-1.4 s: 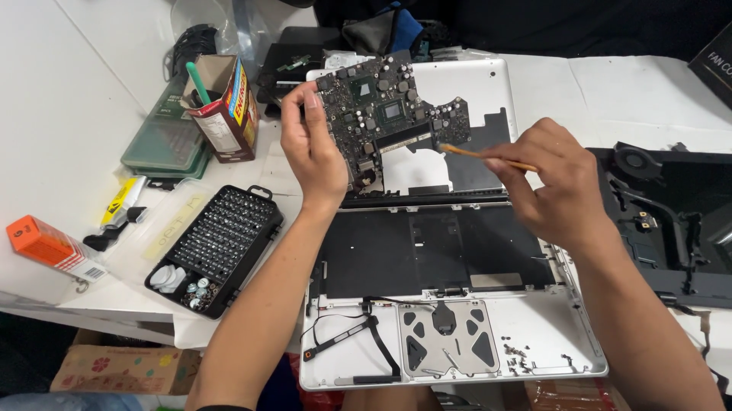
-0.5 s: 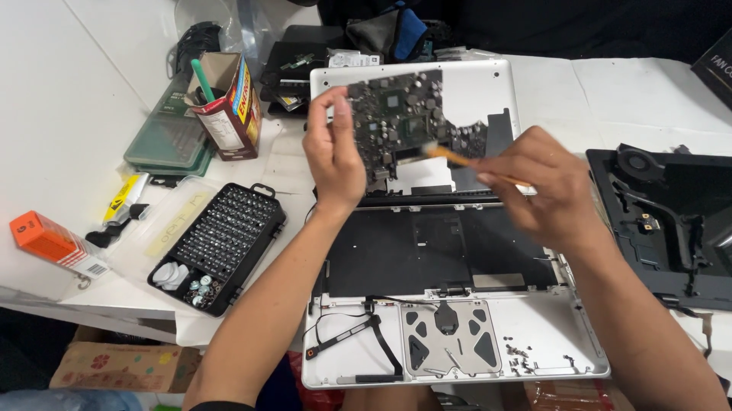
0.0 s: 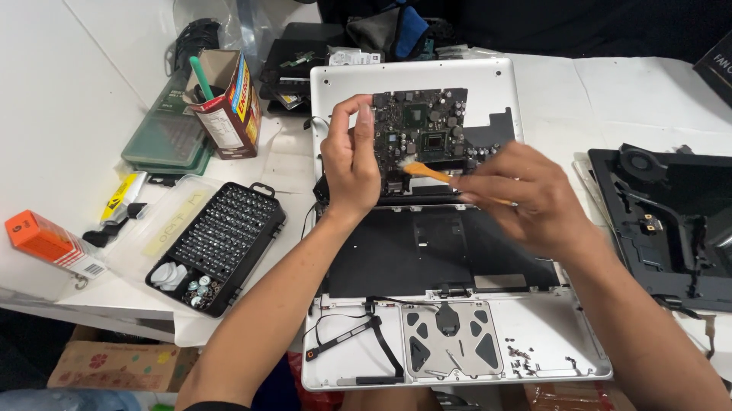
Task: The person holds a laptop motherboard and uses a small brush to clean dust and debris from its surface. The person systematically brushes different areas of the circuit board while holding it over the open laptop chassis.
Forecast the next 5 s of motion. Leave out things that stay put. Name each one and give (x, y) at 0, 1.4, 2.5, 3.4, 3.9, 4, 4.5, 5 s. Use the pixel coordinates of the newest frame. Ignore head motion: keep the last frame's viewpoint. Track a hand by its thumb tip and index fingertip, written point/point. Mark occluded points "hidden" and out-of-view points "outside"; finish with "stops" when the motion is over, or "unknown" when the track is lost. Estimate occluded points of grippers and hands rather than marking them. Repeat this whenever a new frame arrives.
black laptop motherboard: (430, 145) (443, 153) (438, 150) (432, 146) (432, 147) (432, 147) (427, 142) (424, 138)
small orange brush: (460, 184) (452, 171) (505, 130) (500, 145) (498, 151) (501, 153) (498, 153) (513, 144)
left hand: (364, 114)/(375, 106) (387, 123)/(398, 115) (377, 117)/(387, 109) (366, 113)/(377, 105) (372, 115)/(381, 106) (368, 115)/(380, 106) (362, 113)/(372, 104) (355, 110)/(367, 103)
right hand: (464, 194)/(455, 183) (469, 185)/(453, 174) (519, 140)/(513, 131) (496, 160)/(506, 151) (494, 158)/(501, 157) (495, 161)/(503, 159) (495, 160)/(502, 159) (506, 149)/(514, 147)

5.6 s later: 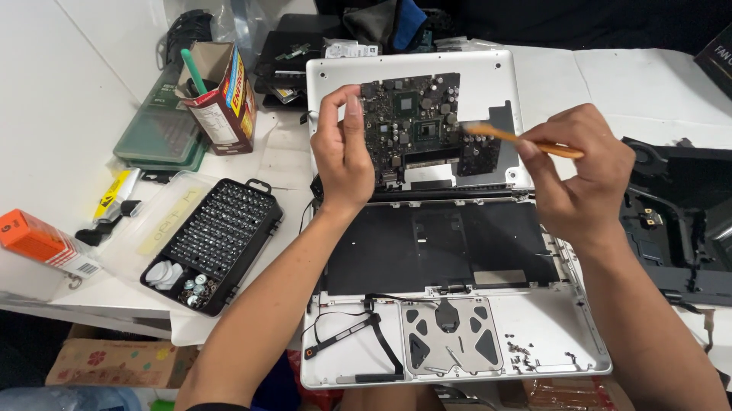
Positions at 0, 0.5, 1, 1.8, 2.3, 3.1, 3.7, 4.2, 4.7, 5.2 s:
black laptop motherboard: (423, 132) (417, 127) (414, 125) (399, 116) (401, 118) (427, 144) (433, 150) (443, 160) stops
small orange brush: (524, 140) (547, 129) (553, 122) (504, 150) (512, 142) (453, 185) (445, 193) (450, 180) (456, 173) (466, 179)
left hand: (352, 105)/(363, 96) (344, 101)/(357, 94) (339, 100)/(353, 92) (321, 95)/(335, 88) (322, 97)/(336, 87) (362, 111)/(375, 102) (374, 113)/(383, 106) (393, 126)/(407, 116) stops
right hand: (519, 140)/(526, 141) (549, 117)/(552, 126) (550, 111)/(554, 117) (499, 153)/(503, 149) (509, 146)/(511, 141) (466, 203)/(458, 193) (460, 213)/(450, 205) (470, 197)/(454, 190) (471, 191)/(461, 184) (470, 187)/(468, 178)

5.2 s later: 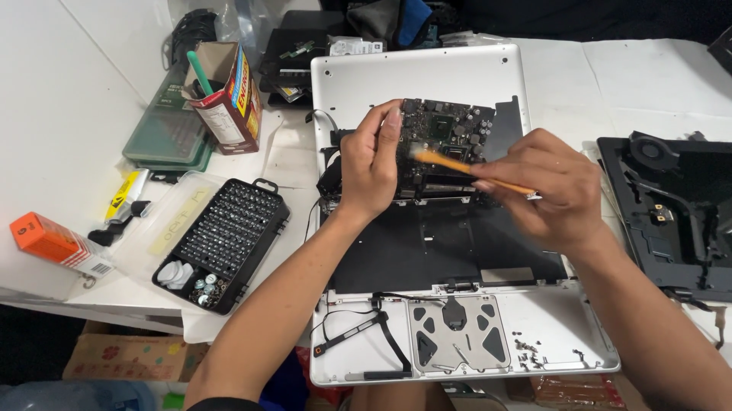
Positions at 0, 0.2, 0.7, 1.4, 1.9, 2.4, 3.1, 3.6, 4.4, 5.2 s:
black laptop motherboard: (448, 152) (450, 154) (452, 153) (451, 153) (443, 154) (435, 141) (443, 146) (442, 147) (446, 151) (443, 145)
small orange brush: (474, 172) (486, 146) (467, 166) (464, 158) (441, 193) (442, 213) (448, 198) (450, 196) (447, 191) (462, 178)
left hand: (395, 117)/(410, 110) (395, 117)/(411, 111) (398, 120)/(413, 116) (397, 121)/(411, 113) (386, 118)/(402, 112) (369, 108)/(387, 110) (380, 111)/(398, 109) (380, 111)/(396, 107) (385, 117)/(399, 105) (376, 109)/(397, 108)
right hand: (477, 180)/(475, 171) (489, 158)/(491, 147) (482, 174)/(472, 171) (475, 177)/(470, 165) (447, 212)/(438, 197) (453, 228)/(440, 220) (457, 219)/(445, 200) (459, 217)/(449, 205) (460, 212)/(447, 200) (482, 195)/(472, 186)

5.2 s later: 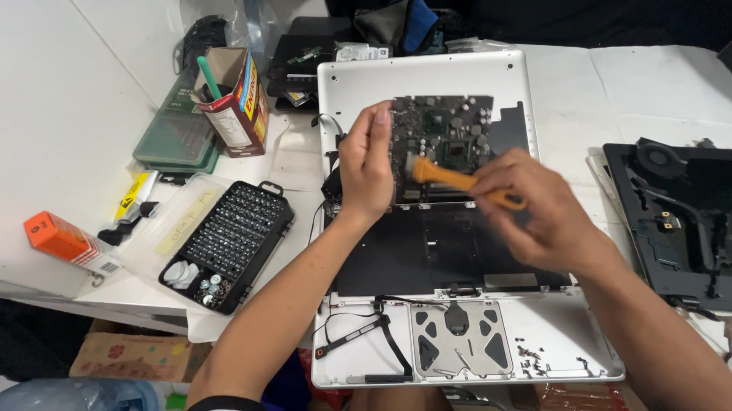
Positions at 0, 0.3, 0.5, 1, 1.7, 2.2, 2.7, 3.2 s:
small orange brush: (467, 184) (495, 154) (498, 153) (521, 145) (515, 154) (513, 152) (490, 165) (503, 175)
left hand: (382, 115)/(403, 114) (402, 128)/(416, 121) (402, 128)/(416, 120) (391, 122)/(407, 115) (381, 118)/(399, 117) stops
right hand: (487, 201)/(477, 192) (508, 170)/(509, 164) (511, 170)/(514, 162) (534, 158)/(537, 151) (534, 165)/(530, 161) (525, 160)/(527, 158) (509, 178)/(508, 171) (513, 176)/(516, 176)

